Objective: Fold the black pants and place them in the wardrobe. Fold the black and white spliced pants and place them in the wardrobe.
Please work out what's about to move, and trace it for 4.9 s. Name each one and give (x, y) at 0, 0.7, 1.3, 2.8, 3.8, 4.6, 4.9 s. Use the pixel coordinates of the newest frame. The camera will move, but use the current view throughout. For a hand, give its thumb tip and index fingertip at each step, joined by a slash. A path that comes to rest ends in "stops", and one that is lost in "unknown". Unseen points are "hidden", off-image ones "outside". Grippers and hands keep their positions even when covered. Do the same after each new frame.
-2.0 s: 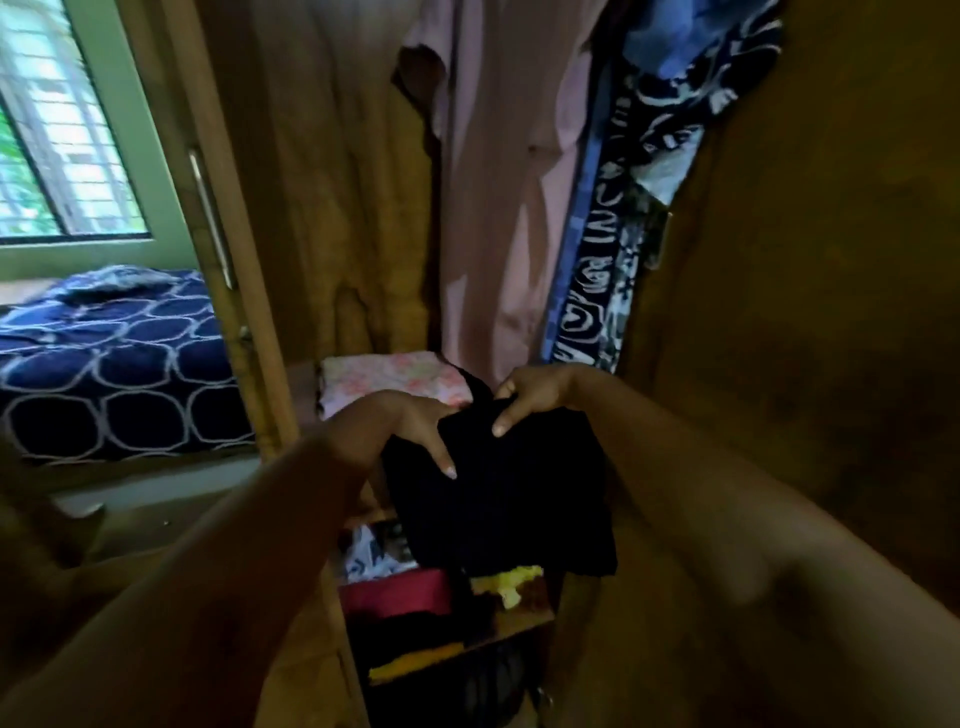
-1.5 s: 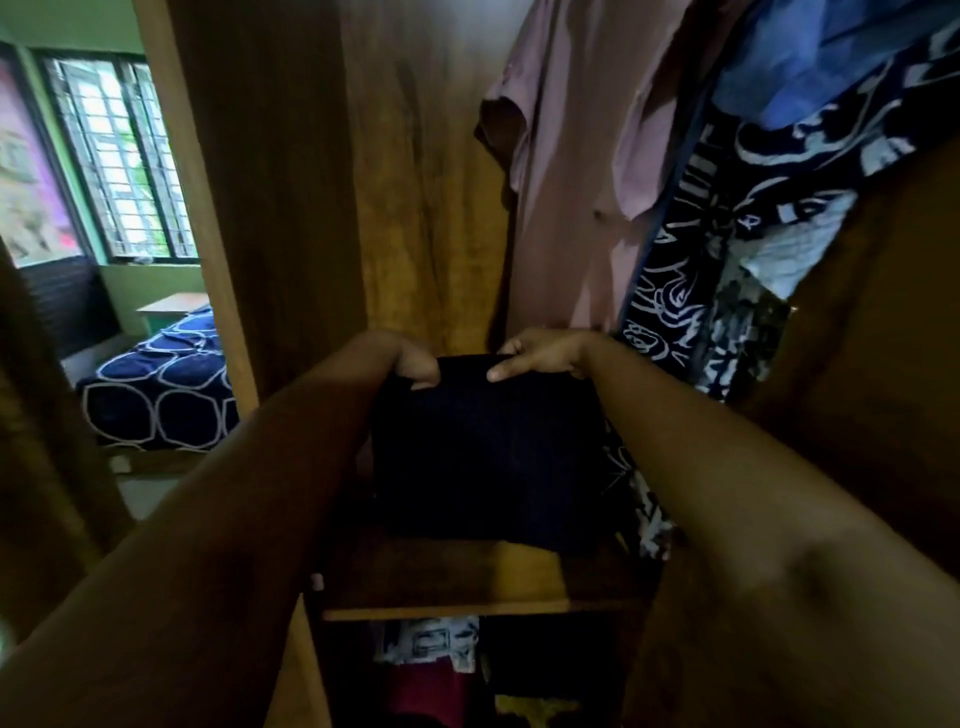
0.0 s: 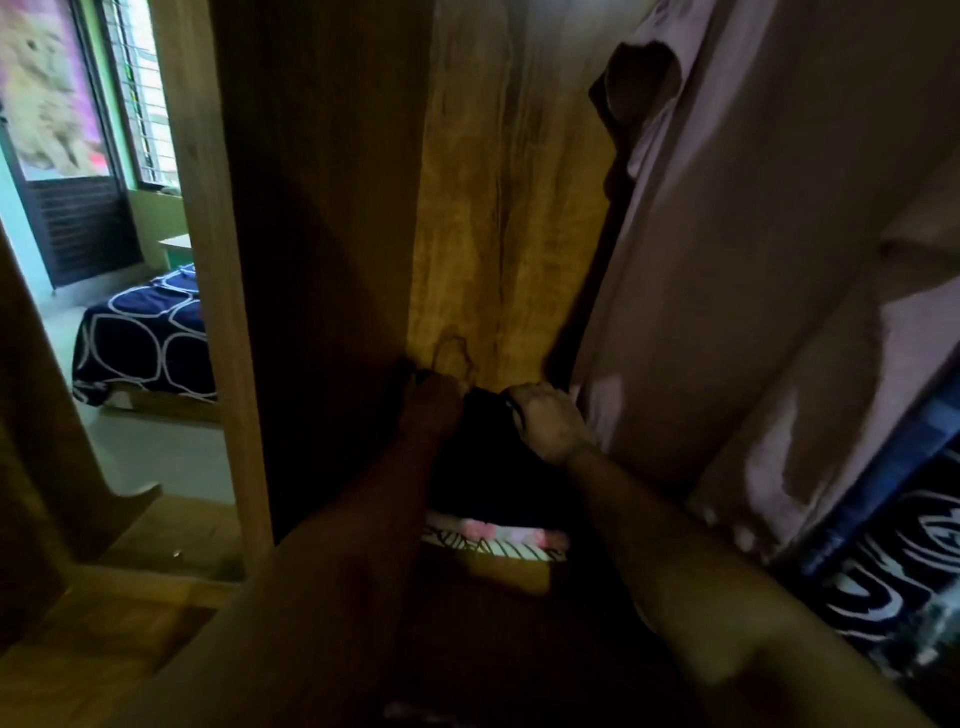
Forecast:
folded black pants: (492, 458) (484, 456) (485, 455) (470, 482) (470, 482) hidden hidden
left hand: (462, 397)/(464, 387) (441, 465)/(434, 440) (445, 452)/(437, 431) outside unknown
right hand: (514, 407)/(509, 397) (518, 520)/(551, 461) (539, 474)/(550, 458) outside unknown

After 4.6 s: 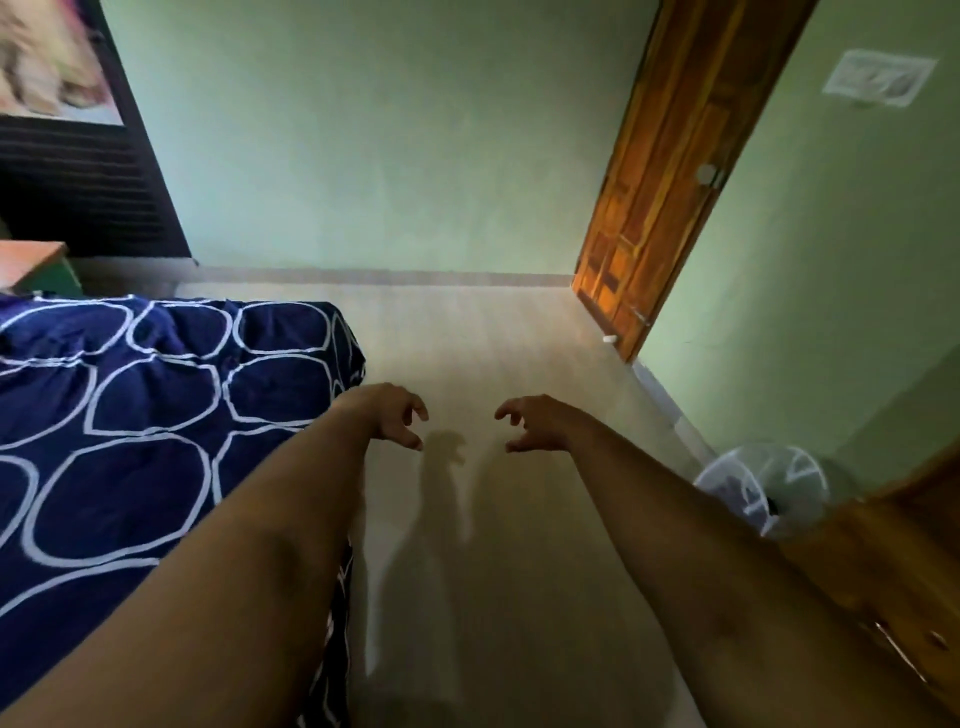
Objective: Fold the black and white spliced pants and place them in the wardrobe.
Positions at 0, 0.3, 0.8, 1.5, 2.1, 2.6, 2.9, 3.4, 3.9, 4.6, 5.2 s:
left hand: (423, 447)/(425, 414) (405, 386)/(408, 362) (418, 276)/(419, 262) (400, 189)/(397, 180) (352, 150)/(347, 146) (306, 120)/(296, 116) (273, 118)/(264, 115) (174, 104)/(158, 99) (79, 104)/(59, 101) outside outside
right hand: (506, 451)/(497, 416) (476, 386)/(471, 359) (494, 265)/(489, 250) (457, 188)/(452, 181) (395, 145)/(390, 141) (343, 115)/(336, 111) (305, 107)/(296, 102) (204, 93)/(190, 88) (105, 98)/(89, 95) outside outside

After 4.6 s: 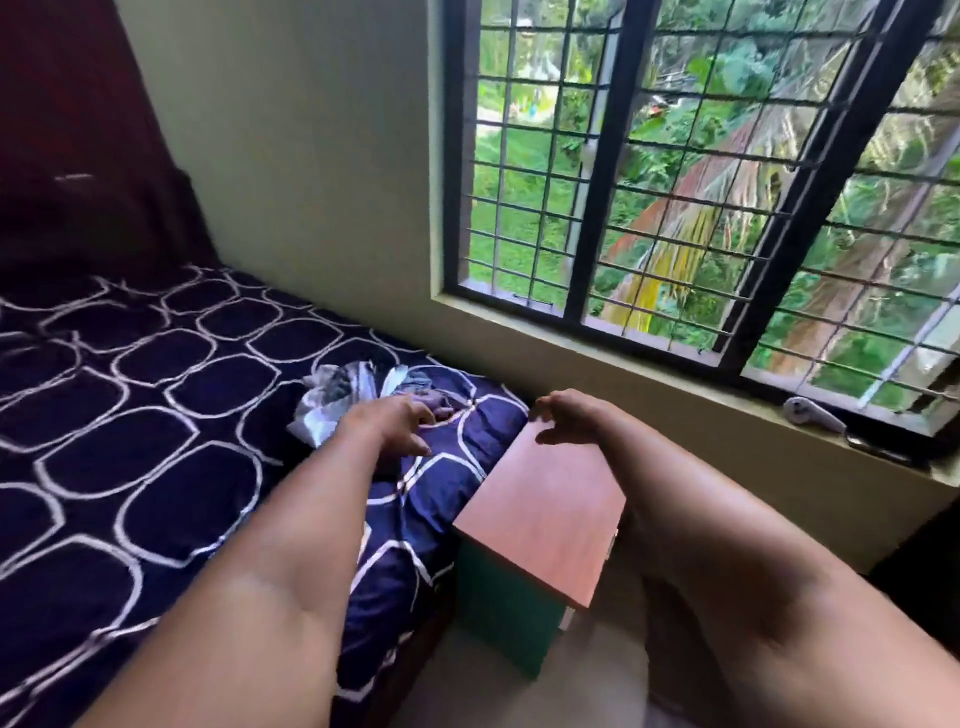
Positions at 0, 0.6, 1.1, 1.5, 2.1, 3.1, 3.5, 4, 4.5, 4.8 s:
black and white spliced pants: (336, 408) (336, 408) (336, 408) (344, 406) (341, 418) (288, 359) (303, 346) (260, 378) (296, 541) (345, 620)
left hand: (429, 453)/(434, 424) (310, 421)/(308, 404) (316, 420)/(311, 409) (341, 437)/(333, 432) (341, 454)/(340, 458) (236, 260)/(222, 246) (140, 257)/(137, 251) (86, 303)/(105, 302) (194, 534)/(161, 555) (223, 669)/(224, 644)
right hand: (540, 440)/(540, 425) (393, 384)/(393, 379) (382, 393)/(376, 392) (384, 413)/(374, 417) (369, 426)/(366, 425) (289, 232)/(279, 231) (261, 201)/(255, 200) (264, 193)/(256, 190) (327, 410)/(318, 412) (366, 470)/(361, 473)

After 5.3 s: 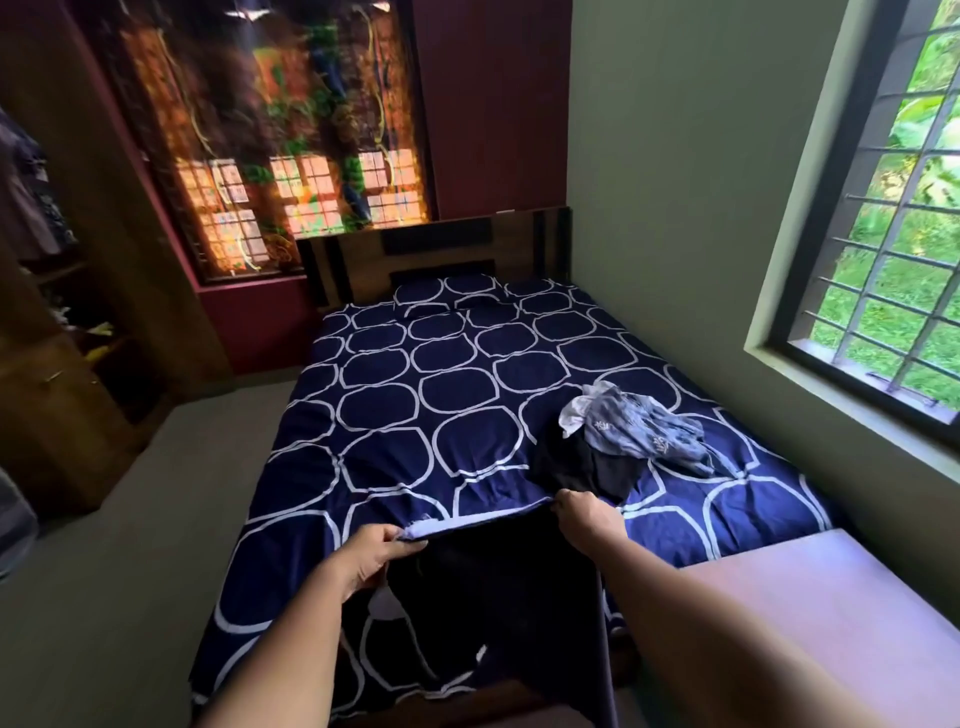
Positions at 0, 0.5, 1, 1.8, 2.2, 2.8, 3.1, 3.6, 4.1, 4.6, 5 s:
black and white spliced pants: (487, 608) (393, 693) outside outside outside (439, 713) (406, 686) (386, 695) (365, 678) (379, 600) outside
left hand: (423, 544)/(418, 547) (372, 549)/(368, 558) (337, 585)/(331, 584) (324, 555)/(337, 596) (396, 589)/(397, 612) (449, 511)/(447, 500) (456, 512)/(445, 489) (396, 468)/(382, 457) (359, 466)/(347, 458) (355, 505)/(325, 529) (318, 430)/(320, 447)
right hand: (560, 502)/(561, 505) (511, 588)/(509, 581) (349, 631)/(350, 611) (367, 567)/(361, 578) (402, 558)/(414, 568) (444, 555)/(445, 586) (479, 522)/(455, 504) (453, 543)/(447, 534) (477, 534)/(480, 532) (487, 418)/(472, 398) (473, 537)/(461, 509)

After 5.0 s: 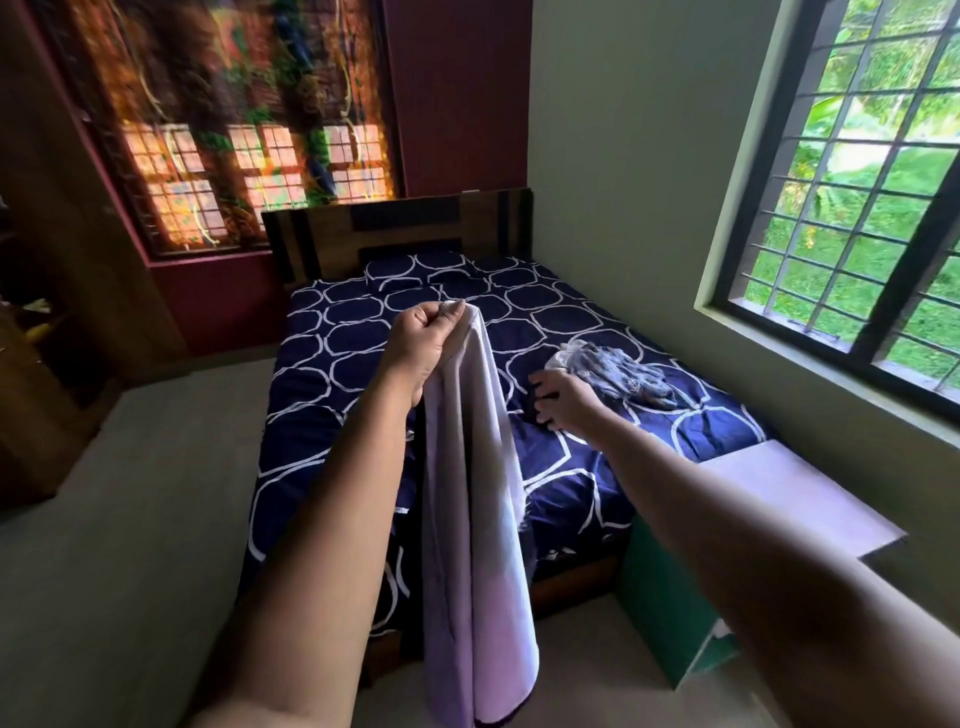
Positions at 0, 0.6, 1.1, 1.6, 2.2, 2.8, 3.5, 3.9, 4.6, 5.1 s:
black and white spliced pants: (474, 518) (476, 494) (480, 418) (531, 345) (517, 331) (503, 319) (521, 319) (519, 295) (458, 363) (491, 337)
left hand: (462, 306)/(468, 316) (450, 313)/(461, 310) (405, 247)/(450, 261) (521, 241)/(516, 254) (490, 212)/(497, 219) (467, 219)/(478, 227) (515, 175)/(522, 159) (501, 136)/(504, 116) (361, 226)/(356, 216) (361, 255)/(349, 232)
right hand: (547, 409)/(532, 393) (478, 398)/(499, 383) (507, 295)/(492, 282) (509, 230)/(507, 227) (521, 263)/(514, 259) (492, 276)/(490, 269) (550, 358)/(551, 354) (582, 347)/(570, 382) (543, 319)/(538, 324) (565, 278)/(567, 274)

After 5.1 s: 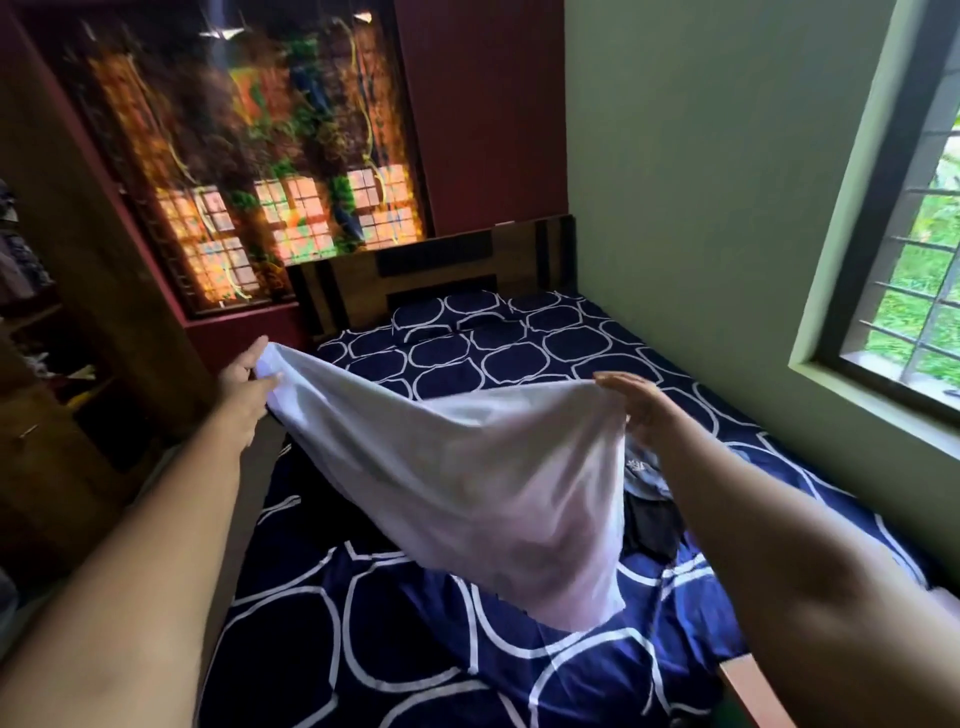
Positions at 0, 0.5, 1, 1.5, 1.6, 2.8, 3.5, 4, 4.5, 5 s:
black and white spliced pants: (473, 488) (510, 477) (520, 471) (478, 425) (457, 400) (478, 552) (472, 565) (476, 576) (478, 545) (483, 563)
left hand: (282, 377)/(269, 343) (297, 380)/(288, 354) (363, 372)/(362, 400) (310, 359)/(317, 360) (304, 325)/(311, 324) (376, 678)/(369, 656) (378, 658)/(369, 639) (383, 654)/(372, 652) (395, 574)/(392, 588) (401, 513)/(381, 504)
right hand: (586, 389)/(590, 380) (652, 333)/(650, 320) (647, 312)/(648, 294) (563, 285)/(566, 278) (547, 267)/(550, 258) (624, 614)/(621, 601) (579, 606)/(577, 588) (608, 611)/(604, 615) (551, 534)/(557, 520) (529, 489)/(526, 477)

